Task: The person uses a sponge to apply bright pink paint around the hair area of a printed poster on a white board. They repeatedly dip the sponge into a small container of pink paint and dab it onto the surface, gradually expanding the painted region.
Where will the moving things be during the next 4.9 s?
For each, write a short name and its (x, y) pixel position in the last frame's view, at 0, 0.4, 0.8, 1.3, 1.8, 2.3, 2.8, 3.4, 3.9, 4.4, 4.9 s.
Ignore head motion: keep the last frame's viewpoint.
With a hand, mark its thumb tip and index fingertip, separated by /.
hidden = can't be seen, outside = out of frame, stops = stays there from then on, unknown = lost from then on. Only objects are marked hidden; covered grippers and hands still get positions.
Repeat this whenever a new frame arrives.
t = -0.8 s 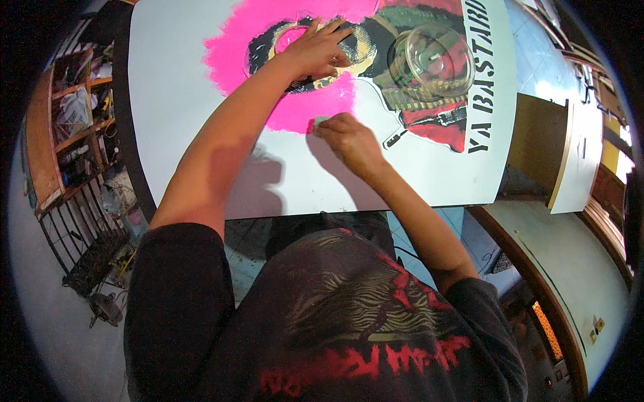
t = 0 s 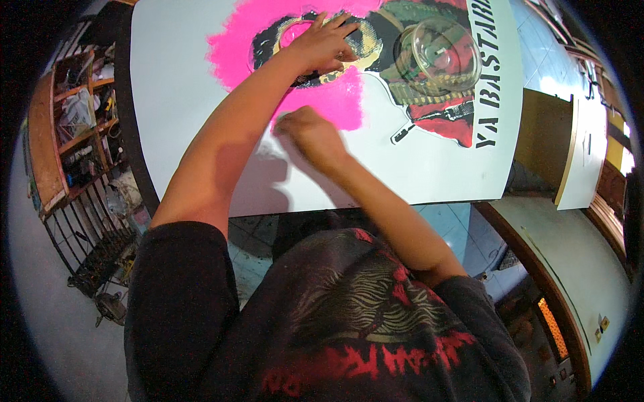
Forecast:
small green sponge with pink paint: (279, 128) (272, 122) (355, 85) (358, 110) (355, 74) (356, 127) (361, 79) (363, 96) (347, 84) (364, 105) (366, 91)
right hand: (293, 135)/(283, 132) (279, 137)/(274, 131) (363, 89)/(356, 86) (364, 118)/(358, 112) (361, 80)/(357, 80) (362, 138)/(355, 129) (364, 85)/(361, 84) (366, 106)/(365, 103) (352, 91)/(346, 87) (368, 112)/(366, 107) (371, 96)/(368, 97)

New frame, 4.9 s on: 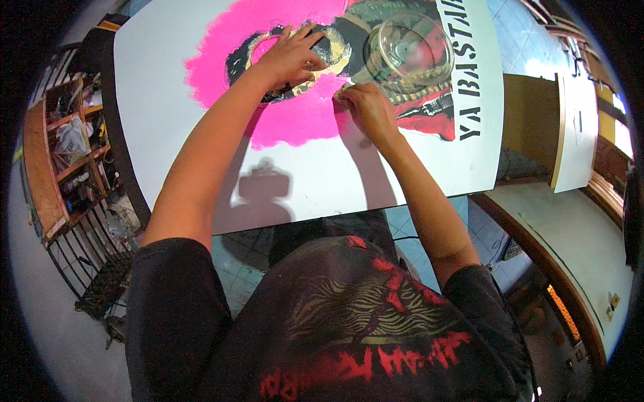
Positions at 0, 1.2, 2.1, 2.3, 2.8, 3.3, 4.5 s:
small green sponge with pink paint: (340, 97) (366, 63) (286, 40) (286, 46) (334, 45) (382, 88) (341, 113)
small round container of pink paint: (268, 51) (277, 54) stops
left hand: (309, 76)/(323, 67) (283, 78)/(283, 63) (247, 180)/(238, 169) (249, 184)/(239, 174) (258, 171)/(251, 157) (327, 79)/(334, 67) (332, 75)/(336, 71)
right hand: (346, 102)/(343, 103) (377, 61)/(378, 56) (279, 40)/(290, 38) (282, 43)/(290, 39) (344, 39)/(332, 41) (394, 87)/(391, 77) (346, 114)/(343, 108)

